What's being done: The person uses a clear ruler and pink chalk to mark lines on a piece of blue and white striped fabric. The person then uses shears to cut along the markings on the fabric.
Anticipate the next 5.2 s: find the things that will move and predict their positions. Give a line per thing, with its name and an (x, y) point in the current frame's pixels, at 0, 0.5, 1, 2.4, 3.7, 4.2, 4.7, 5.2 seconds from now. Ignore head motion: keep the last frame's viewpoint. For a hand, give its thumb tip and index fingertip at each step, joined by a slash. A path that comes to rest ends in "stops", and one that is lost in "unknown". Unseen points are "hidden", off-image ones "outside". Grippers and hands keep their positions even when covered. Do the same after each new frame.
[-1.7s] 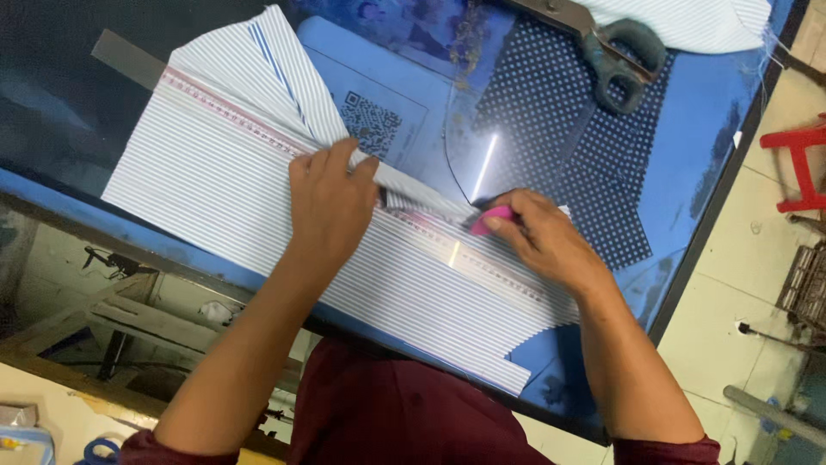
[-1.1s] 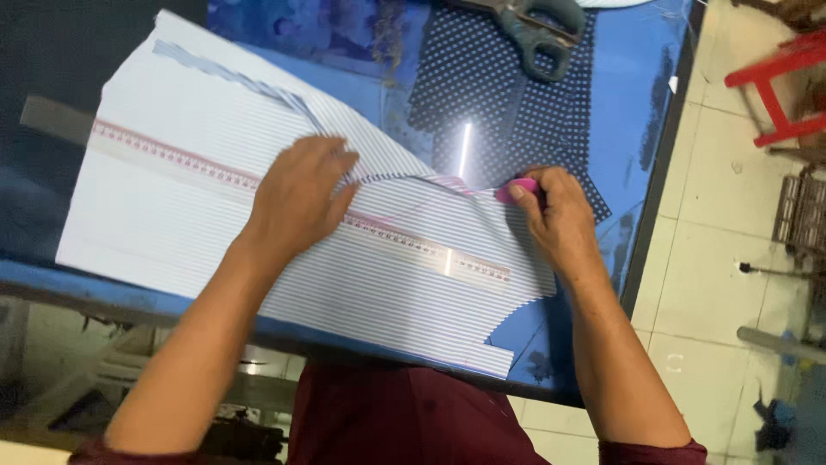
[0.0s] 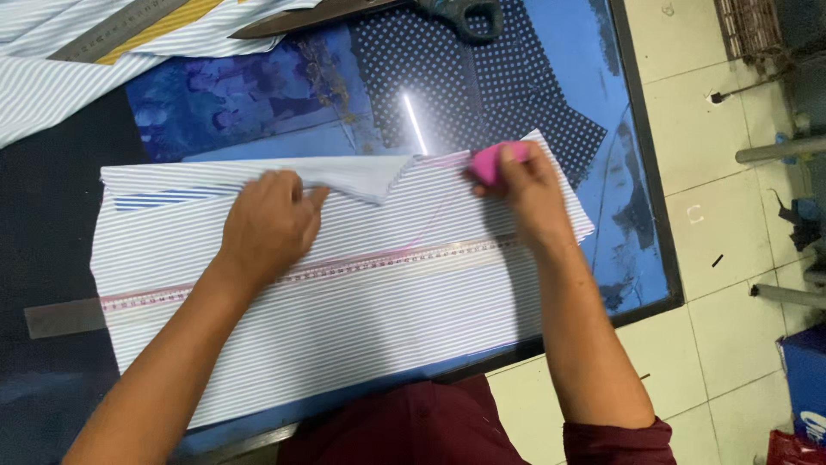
pink tailor's chalk: (497, 161) (567, 178) (614, 199) (577, 90) (566, 94) stops
clear ruler with red markings: (287, 282) (287, 282) (308, 285) (270, 71) (251, 86) stops
striped fabric panel with pink chalk lines: (329, 265) (329, 260) (329, 260) (329, 260) (341, 254) (309, 262) (199, 279) (100, 272)
blue and white striped fabric panel: hidden hidden hidden hidden hidden (517, 220) (517, 220) (334, 254)
left hand: (317, 201)/(301, 211) (363, 238)/(368, 210) (336, 293)/(327, 266) (306, 60)/(306, 45) (363, 318)/(358, 305) (379, 283)/(372, 263) (360, 299)/(330, 293) (16, 348)/(5, 347)
right hand: (504, 149)/(500, 159) (585, 162)/(575, 167) (630, 182)/(618, 188) (572, 88)/(591, 81) (579, 221)/(587, 223) (493, 258)/(496, 251) (522, 237)/(559, 222) (513, 234)/(523, 241)

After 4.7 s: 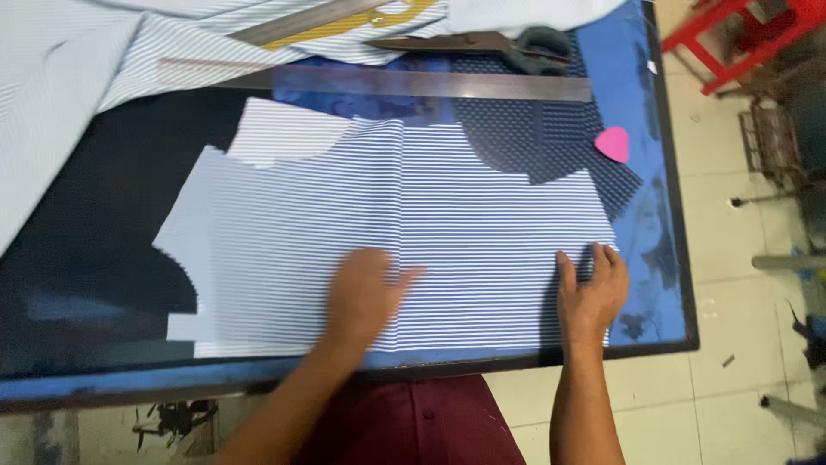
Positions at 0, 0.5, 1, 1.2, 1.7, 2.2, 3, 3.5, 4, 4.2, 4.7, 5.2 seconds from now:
striped fabric panel with pink chalk lines: (277, 232) (209, 203) (175, 233) (175, 233) (175, 233) (175, 233) (175, 233) (246, 223) (259, 217) (325, 222) (362, 215) (364, 229)
blue and white striped fabric panel: (484, 245) (393, 237) (347, 235) (348, 240) (400, 245) (390, 209) (361, 54) stops
left hand: (415, 273)/(393, 260) (147, 237)/(138, 235) (304, 287)/(295, 273) (289, 278)/(266, 263) (318, 273)/(286, 263) (411, 280)/(407, 268) (351, 276)/(345, 252) (102, 201)/(81, 199) (368, 269)/(365, 265) (339, 244)/(328, 229) (419, 256)/(383, 253) (206, 287)/(204, 283)
right hand: (560, 254)/(595, 245) (558, 242)/(566, 249) (487, 237)/(495, 238) (426, 274)/(438, 265) (443, 242)/(443, 235) (375, 225)/(371, 222) (415, 165)/(418, 158) (385, 249)/(384, 235) (383, 233)/(360, 243) (422, 247)/(418, 239) (432, 245)/(437, 245) (529, 203)/(526, 203)

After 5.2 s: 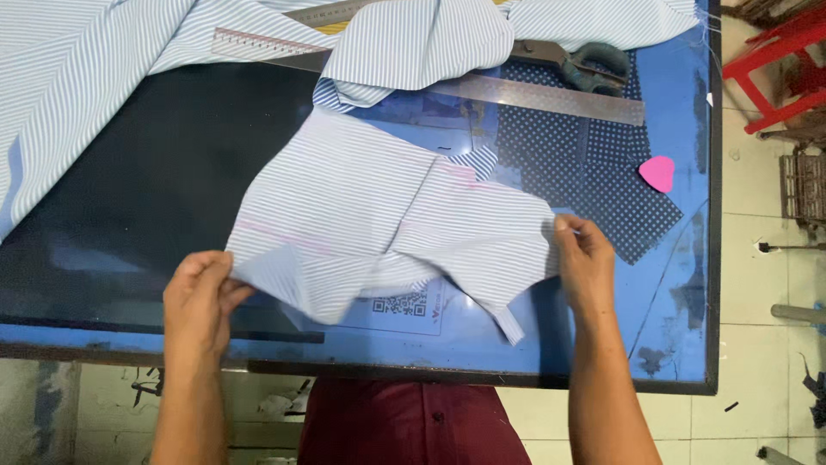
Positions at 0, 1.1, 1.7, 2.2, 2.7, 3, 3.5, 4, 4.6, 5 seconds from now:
striped fabric panel with pink chalk lines: (394, 226) (294, 213) (301, 274) (214, 121) stops
blue and white striped fabric panel: (413, 45) (413, 45) (413, 45) (419, 41) (387, 82) (364, 133) (316, 157) (311, 154) (338, 232) (334, 240)
left hand: (228, 261)/(227, 257) (254, 197)/(204, 156) (272, 238)/(241, 194) (324, 56)/(337, 34) (319, 67)/(340, 39) (267, 132)/(266, 136) (208, 173)/(203, 136) (177, 151)/(179, 161) (159, 216)/(142, 203) (151, 232)/(136, 213)
right hand: (559, 222)/(556, 221) (375, 326)/(368, 307) (403, 268)/(414, 247) (307, 313)/(302, 255) (284, 251)/(295, 185) (336, 269)/(342, 255) (293, 246)/(311, 236) (305, 202)/(316, 199) (536, 293)/(516, 291) (518, 281)/(555, 268)

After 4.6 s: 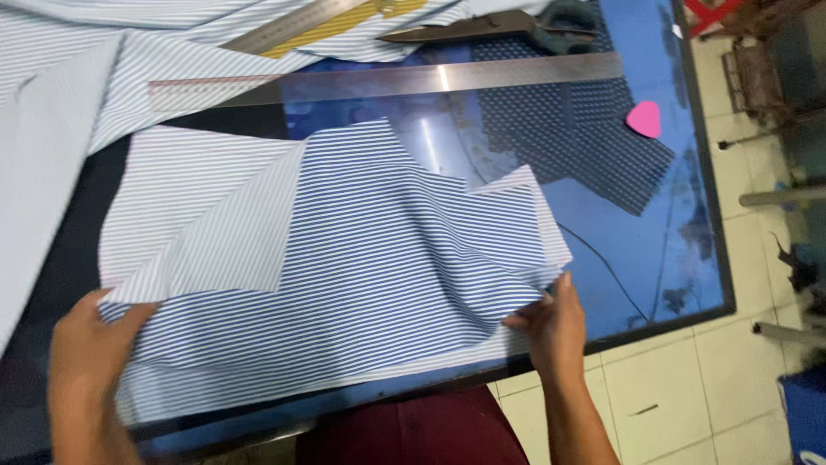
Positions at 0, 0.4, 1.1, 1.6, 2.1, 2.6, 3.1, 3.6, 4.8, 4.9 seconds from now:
blue and white striped fabric panel: (348, 265) (348, 274) (363, 279) (351, 277) (369, 277) (368, 275) (365, 270) stops
left hand: (153, 304)/(129, 294) (150, 323)/(126, 307) (311, 164)/(294, 143) (520, 211)/(516, 204) (482, 230)/(491, 222) (461, 341)/(468, 312) (416, 329)/(411, 273) (376, 323)/(388, 266) (339, 327)/(334, 261) (344, 324)/(333, 259)
right hand: (565, 275)/(541, 274) (542, 264)/(573, 241) (587, 268)/(621, 240) (540, 280)/(575, 260) (500, 284)/(488, 272) (557, 288)/(585, 274) (542, 299)/(558, 272) (538, 343)/(557, 300) (433, 333)/(479, 285) (439, 325)/(480, 275)

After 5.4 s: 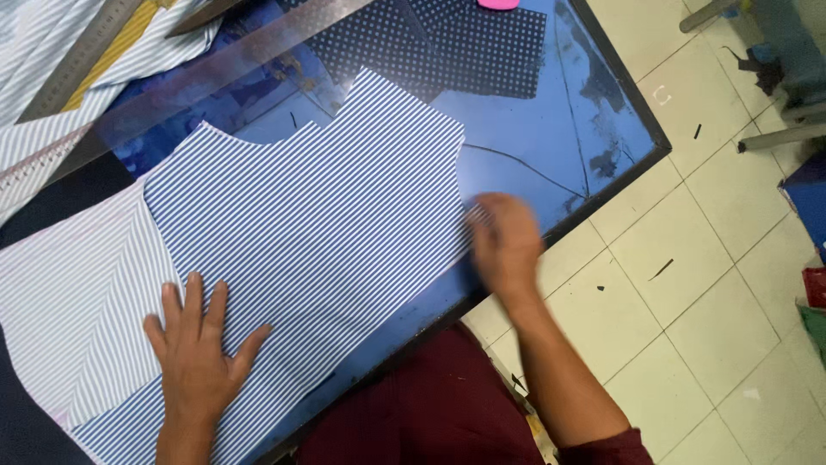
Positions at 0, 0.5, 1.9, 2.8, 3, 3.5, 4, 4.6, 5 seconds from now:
blue and white striped fabric panel: (258, 278) (267, 276) (277, 265) (250, 280) (253, 272) (228, 276) (238, 272) (227, 293) (232, 288)
left hand: (267, 335)/(221, 283) (418, 288)/(409, 275) (321, 332)/(317, 318) (326, 258)/(312, 241) (251, 323)/(207, 306) (69, 288)/outside (192, 360)/(166, 352) (266, 393)/(254, 395) (130, 444)/(96, 458)
right hand: (472, 216)/(475, 201) (498, 227)/(513, 210) (506, 227)/(515, 208) (388, 212)/(380, 176) (340, 267)/(340, 205) (343, 272)/(337, 209) (342, 272)/(340, 208) (326, 306)/(306, 244) (328, 307)/(303, 247)

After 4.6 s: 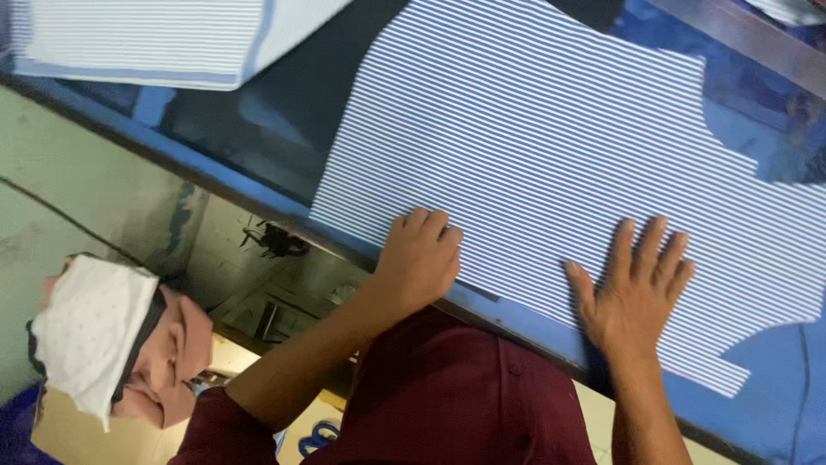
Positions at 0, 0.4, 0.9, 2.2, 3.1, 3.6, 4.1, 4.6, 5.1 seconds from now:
blue and white striped fabric panel: (542, 174) (561, 180) (536, 172) (539, 181) (546, 177) (540, 162) stops
left hand: (455, 251)/(449, 242) (372, 165)/(349, 144) (341, 134)/(332, 134) (617, 192)/(638, 171) (574, 191)/(587, 135) (569, 206)/(587, 137) (598, 229)/(621, 166) (595, 229)/(620, 164) (578, 227)/(593, 157)
right hand: (566, 267)/(631, 224) (566, 270)/(627, 223) (544, 260)/(606, 220) (769, 259)/(786, 246) (733, 213)/(752, 215) (660, 145)/(751, 118) (674, 126)/(788, 92) (655, 120)/(749, 91) (637, 118)/(744, 78)

